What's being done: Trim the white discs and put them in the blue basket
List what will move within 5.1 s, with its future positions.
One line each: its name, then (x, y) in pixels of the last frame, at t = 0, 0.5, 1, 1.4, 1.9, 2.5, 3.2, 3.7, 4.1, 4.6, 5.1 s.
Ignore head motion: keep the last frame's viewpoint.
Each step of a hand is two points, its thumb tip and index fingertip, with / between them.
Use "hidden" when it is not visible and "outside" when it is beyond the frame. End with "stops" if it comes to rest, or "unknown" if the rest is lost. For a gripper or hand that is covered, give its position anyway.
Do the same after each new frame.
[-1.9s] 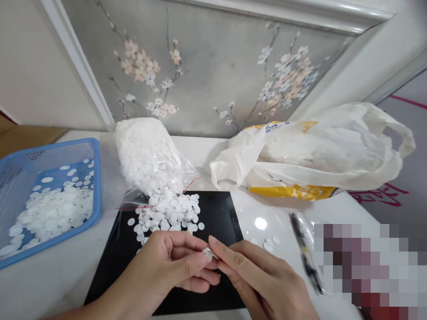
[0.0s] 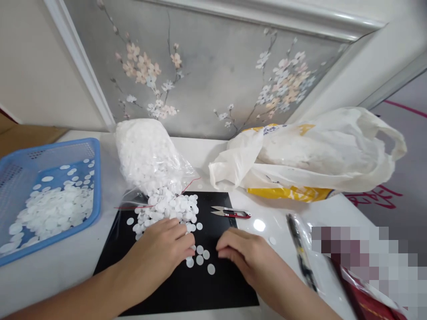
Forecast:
small bunch of white discs: hidden hidden (196, 252) (198, 253) hidden hidden hidden hidden hidden hidden (185, 240)
small bunch of white discs: hidden hidden (216, 259) (224, 256) (222, 260) (217, 258) (231, 245) (223, 243) (238, 258) (220, 252) (205, 248)
left hand: (192, 245)/(187, 255) (195, 239)/(193, 250) (201, 243)/(200, 251) (202, 240)/(205, 247) (203, 248)/(197, 250) (205, 236)/(193, 248) (194, 248)/(196, 257) (196, 251)/(196, 267) (191, 226)/(186, 230) (182, 251)/(189, 263) (189, 234)/(182, 243)
right hand: (226, 247)/(220, 260) (218, 250)/(217, 256) (214, 246)/(209, 252) (215, 264)/(210, 262) (218, 274)/(214, 272) (199, 256)/(207, 267) (221, 229)/(217, 220) (224, 229)/(210, 224) (222, 221)/(221, 244) (204, 249)/(196, 256) (203, 239)/(213, 253)

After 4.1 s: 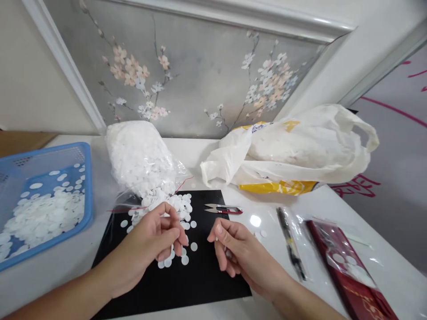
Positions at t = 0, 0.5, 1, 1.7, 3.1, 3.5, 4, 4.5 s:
small bunch of white discs: hidden hidden (177, 240) hidden (159, 251) (154, 256) hidden hidden
small bunch of white discs: (228, 253) (212, 249) (198, 246) hidden hidden (207, 247) hidden hidden
left hand: (183, 226)/(178, 230) (175, 251)/(182, 262) (181, 234)/(174, 243) (162, 258)/(165, 259) (166, 237)/(169, 239) (161, 228)/(171, 235) (149, 216)/(158, 228) (161, 239)/(171, 244)
right hand: (212, 219)/(213, 241) (197, 248)/(190, 255) (195, 238)/(206, 251) (192, 260)/(194, 259) (190, 245)/(185, 247) (191, 250)/(194, 253) (183, 237)/(189, 246) (190, 243)/(182, 254)

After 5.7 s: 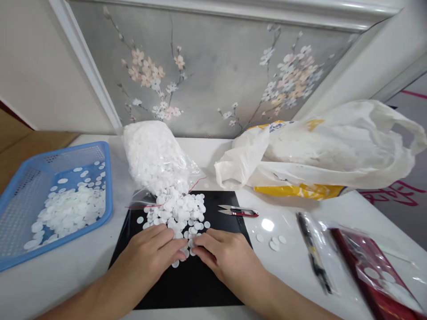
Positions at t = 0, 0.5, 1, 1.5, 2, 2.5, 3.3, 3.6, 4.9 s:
small bunch of white discs: hidden (200, 243) hidden hidden hidden hidden (213, 254) (213, 248) hidden
left hand: (180, 243)/(184, 249) (181, 245)/(184, 247) (176, 236)/(179, 242) (179, 239)/(178, 250) (189, 236)/(178, 259) (192, 246)/(183, 261) (192, 243)/(187, 263) (195, 245)/(185, 264) (185, 297)/(181, 316)
right hand: (198, 248)/(195, 252) (200, 236)/(210, 245) (199, 235)/(203, 249) (200, 247)/(200, 257) (189, 250)/(191, 252) (195, 251)/(192, 259) (197, 226)/(193, 243) (186, 249)/(195, 255) (203, 241)/(198, 243)

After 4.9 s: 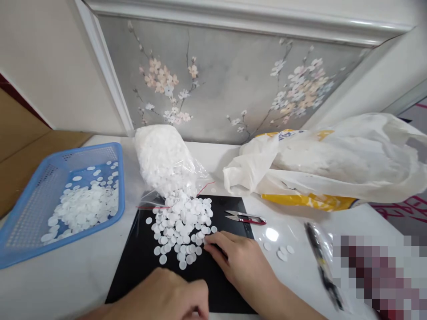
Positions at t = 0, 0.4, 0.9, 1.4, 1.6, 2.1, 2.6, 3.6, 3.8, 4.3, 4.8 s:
small bunch of white discs: hidden hidden (216, 242) (224, 241) (227, 241) (234, 240) (239, 241) (233, 247) (232, 248) stops
small bunch of white discs: hidden hidden hidden hidden hidden hidden (187, 246) (195, 251) (196, 250) (198, 252) (183, 261)
left hand: (194, 298)/(189, 316) (192, 250)/(194, 254) (192, 254)/(196, 253) (192, 250)/(197, 247) (192, 247)/(196, 250) (188, 241)/(190, 254) (194, 238)/(189, 238) (193, 244)/(190, 254) (200, 246)/(201, 250) (199, 240)/(204, 251) (199, 239)/(206, 250)
right hand: (211, 244)/(206, 246) (210, 246)/(205, 244) (215, 232)/(225, 243) (218, 240)/(218, 246) (213, 251)/(208, 257) (214, 237)/(220, 246) (223, 226)/(225, 236) (216, 239)/(214, 248) (210, 243)/(214, 255) (208, 246)/(214, 255) (218, 239)/(226, 242)

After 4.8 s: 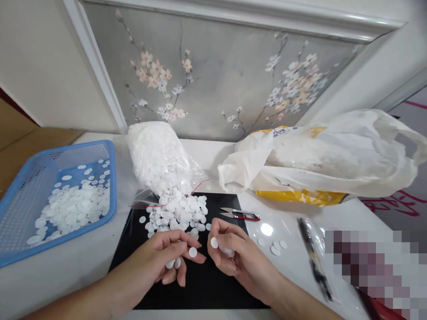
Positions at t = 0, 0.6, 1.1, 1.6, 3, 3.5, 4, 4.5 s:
small bunch of white discs: (225, 249) (228, 250) hidden hidden (202, 245) (213, 246) hidden hidden
small bunch of white discs: (176, 261) (175, 249) hidden hidden hidden hidden hidden hidden
left hand: (192, 239)/(199, 249) (187, 231)/(190, 239) (176, 231)/(180, 237) (184, 248)/(189, 246) (191, 228)/(182, 248) (196, 231)/(183, 249) (198, 233)/(183, 253) (195, 237)/(190, 248)
right hand: (211, 238)/(220, 240) (215, 223)/(221, 243) (202, 235)/(191, 232) (202, 249)/(196, 259) (201, 233)/(215, 243) (201, 227)/(207, 245) (192, 250)/(191, 255) (195, 234)/(201, 246)

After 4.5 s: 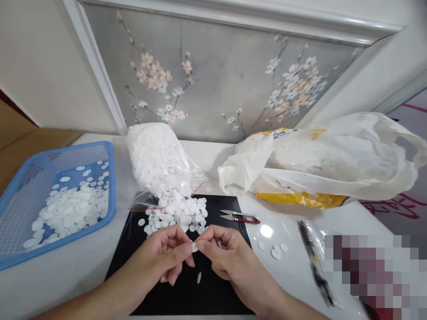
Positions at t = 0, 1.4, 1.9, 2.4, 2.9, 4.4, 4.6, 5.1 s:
small bunch of white discs: hidden hidden hidden (183, 244) (168, 249) hidden hidden hidden
left hand: (195, 241)/(190, 252) (189, 238)/(190, 253) (188, 231)/(187, 237) (185, 236)/(181, 246) (178, 228)/(183, 238) (195, 253)/(195, 265) (196, 247)/(189, 264) (201, 246)/(180, 269)
right hand: (194, 238)/(201, 250) (198, 260)/(193, 250) (267, 254)/(262, 248) (206, 233)/(200, 232) (204, 251)/(198, 261) (203, 258)/(205, 262) (195, 258)/(202, 274) (196, 258)/(208, 276)

